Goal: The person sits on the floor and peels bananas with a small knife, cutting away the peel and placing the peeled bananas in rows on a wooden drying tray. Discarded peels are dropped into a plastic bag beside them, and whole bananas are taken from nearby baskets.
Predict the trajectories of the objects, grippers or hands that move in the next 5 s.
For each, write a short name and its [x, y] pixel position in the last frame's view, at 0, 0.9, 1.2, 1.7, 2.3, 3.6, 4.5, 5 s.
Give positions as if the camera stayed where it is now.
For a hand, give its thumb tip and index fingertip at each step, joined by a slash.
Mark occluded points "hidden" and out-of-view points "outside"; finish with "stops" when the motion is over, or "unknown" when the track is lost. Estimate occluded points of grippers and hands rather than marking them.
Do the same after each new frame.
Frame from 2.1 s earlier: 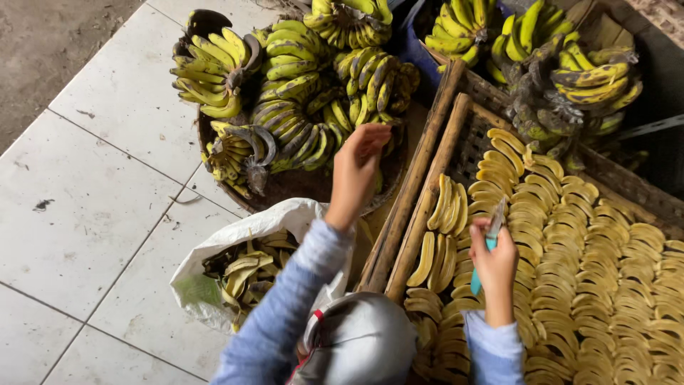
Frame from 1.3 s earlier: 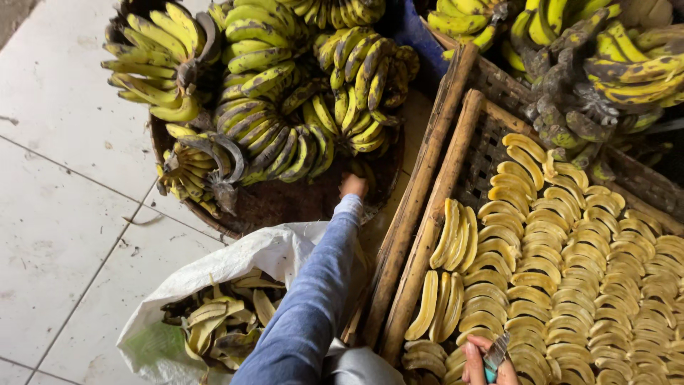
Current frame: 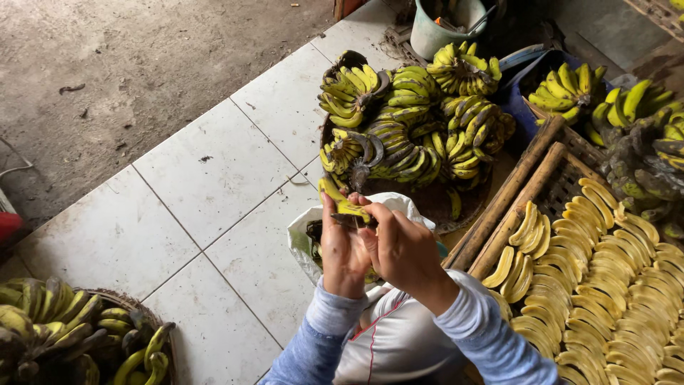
small knife with teal handle: [348, 219] [378, 225] [396, 218] [394, 222] [412, 205] [429, 202] [389, 201] [410, 200]
single yellow banana: [342, 203] [348, 223] [365, 219] [364, 225] [351, 213] [327, 201] [359, 210] [341, 206]
left hand: [322, 193]/[345, 188] [350, 229]/[356, 217] [359, 226]/[377, 213] [375, 234]/[373, 210] [359, 213]/[349, 192] [300, 199]/[312, 186] [333, 201]/[344, 186] [328, 197]/[304, 178]
right hand: [362, 229]/[371, 203] [361, 232]/[369, 201] [375, 221]/[376, 207] [382, 216]/[385, 210] [388, 211]/[388, 207] [408, 191]/[402, 193] [377, 205]/[381, 200] [394, 198]/[398, 196]

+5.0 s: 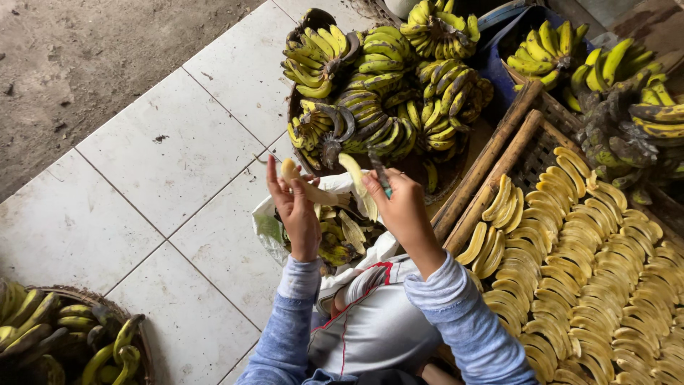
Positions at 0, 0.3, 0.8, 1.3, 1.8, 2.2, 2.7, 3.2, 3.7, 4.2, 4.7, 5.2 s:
small knife with teal handle: [382, 179] [341, 189] [327, 216] [335, 214] [416, 224] [427, 210] [528, 139] [540, 190] [582, 154] [531, 209] [532, 184] [563, 196]
single yellow banana: [310, 187] [298, 192] [293, 184] [291, 191] [292, 212] [303, 241] [498, 205] [521, 170] [509, 109] [511, 110] [528, 128] [537, 158]
lengthwise banana slice: hidden hidden hidden hidden hidden hidden hidden hidden [547, 142] [521, 182] [523, 159] [523, 159]
left hand: [295, 179]/[268, 158] [263, 184]/[263, 167] [262, 168]/[268, 162] [270, 171]/[281, 161] [295, 176]/[309, 173] [322, 175]/[337, 172] [470, 136]/[502, 120] [488, 162]/[502, 159] [464, 161]/[474, 150] [471, 166]/[482, 154] [510, 154]/[508, 134] [490, 146]/[477, 126]
right hand: [364, 178]/[369, 175] [349, 202]/[338, 197] [339, 222]/[326, 194] [338, 224]/[326, 196] [342, 216]/[337, 188] [350, 203]/[345, 179] [521, 163]/[522, 130] [516, 198]/[507, 174] [550, 153]/[557, 128] [523, 179]/[529, 179] [523, 197]/[508, 196] [556, 170]/[549, 169]

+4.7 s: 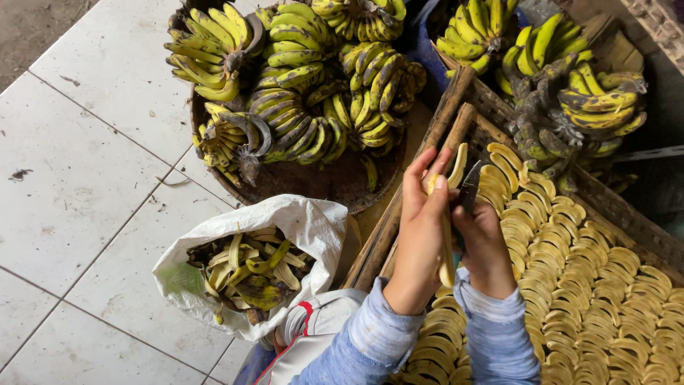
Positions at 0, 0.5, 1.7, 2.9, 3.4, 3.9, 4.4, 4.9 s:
small knife with teal handle: [468, 192] [501, 185] hidden [335, 159] [334, 155] [332, 155] [339, 157] [329, 141]
single yellow banana: [444, 230] [472, 172] [507, 150] stops
left hand: [441, 179]/[438, 151] [418, 176]/[404, 147] [489, 187]/[494, 173] [439, 186]/[444, 176] [450, 185]/[454, 177] [460, 190]/[466, 183] [464, 190]/[469, 182] [454, 188]/[459, 180]
right hand: [460, 208]/[446, 205] [492, 159]/[486, 157] [471, 153]/[478, 152] [286, 145]/[279, 128] [297, 152]/[293, 143] [297, 161]/[293, 149] [296, 156]/[298, 149] [293, 140]/[287, 131]

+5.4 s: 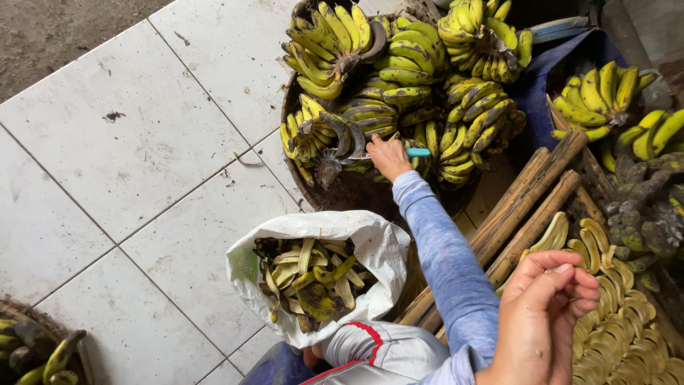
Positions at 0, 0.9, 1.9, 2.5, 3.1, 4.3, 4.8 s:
small knife with teal handle: [404, 153] [495, 178] [399, 288] [372, 269] [338, 225] [346, 261] [407, 263]
single green-yellow banana: [400, 144] [459, 165] [361, 263] [339, 250] outside [300, 277] [200, 269]
left hand: [563, 269]/[569, 261] [461, 197]/[444, 169] [365, 264]/[350, 235] [333, 241]/[330, 221] outside [327, 282]/[307, 262] [129, 280]/[163, 243]
right hand: [375, 147]/[372, 146] [476, 168]/[471, 149] [391, 296]/[407, 269] [355, 274]/[367, 252] [343, 226]/[347, 235] [321, 253]/[315, 251] [398, 239]/[382, 236]

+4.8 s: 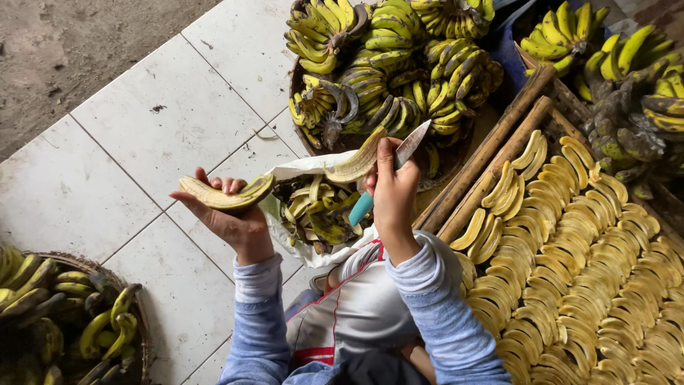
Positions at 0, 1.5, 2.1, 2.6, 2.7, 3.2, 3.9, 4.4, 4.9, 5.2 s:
small knife with teal handle: [392, 169] [306, 203] [311, 195] [401, 161] [402, 161] [348, 170] [353, 169] [370, 170] [368, 178] [323, 169]
single green-yellow banana: [227, 196] [301, 162] [311, 174] [325, 188] [321, 188] [329, 190] [320, 177] [287, 173] [275, 180] [294, 182]
left hand: [174, 197]/[198, 175] [275, 147]/[305, 143] [289, 153]/[313, 144] [313, 158]/[329, 148] [309, 158]/[326, 151] [324, 184]/[331, 176] [312, 175]/[322, 166] [258, 171]/[274, 157] [250, 174]/[264, 169] [288, 185]/[297, 170]
right hand: [381, 146]/[370, 151] [317, 203]/[311, 186] [317, 195]/[311, 182] [376, 149]/[376, 149] [379, 149]/[377, 152] [326, 184]/[336, 158] [332, 173]/[330, 166] [344, 164]/[344, 154] [342, 170]/[340, 160] [309, 191]/[321, 168]

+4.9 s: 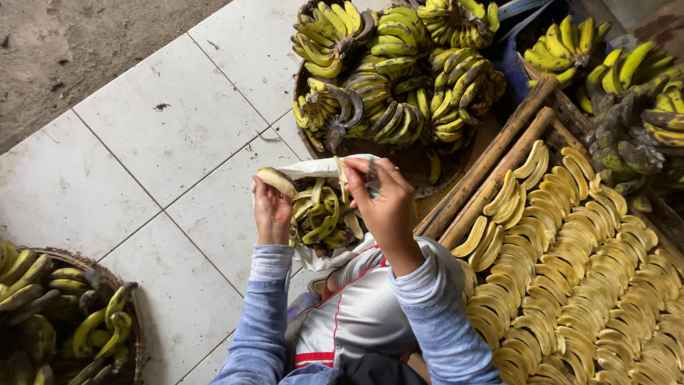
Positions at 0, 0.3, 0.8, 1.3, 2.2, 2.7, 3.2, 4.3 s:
small knife with teal handle: [372, 182] [326, 172] [354, 169] [339, 181] [388, 193] [306, 198] [300, 198] [305, 200]
single green-yellow banana: [277, 182] [297, 184] [293, 178] [290, 181] [323, 209] [265, 163] [261, 172] [277, 184]
left hand: [252, 175]/[266, 170] [290, 187]/[299, 173] [281, 182]/[282, 155] [266, 184]/[260, 148] [328, 153]/[342, 154] [205, 149]/[211, 131] [195, 166]/[200, 150] [213, 168]/[218, 145]
right hand: [346, 174]/[344, 164] [312, 194]/[324, 171] [337, 174]/[339, 171] [315, 194]/[324, 178] [364, 192]/[360, 178] [328, 211]/[317, 177] [321, 212]/[307, 183] [311, 210]/[299, 176]

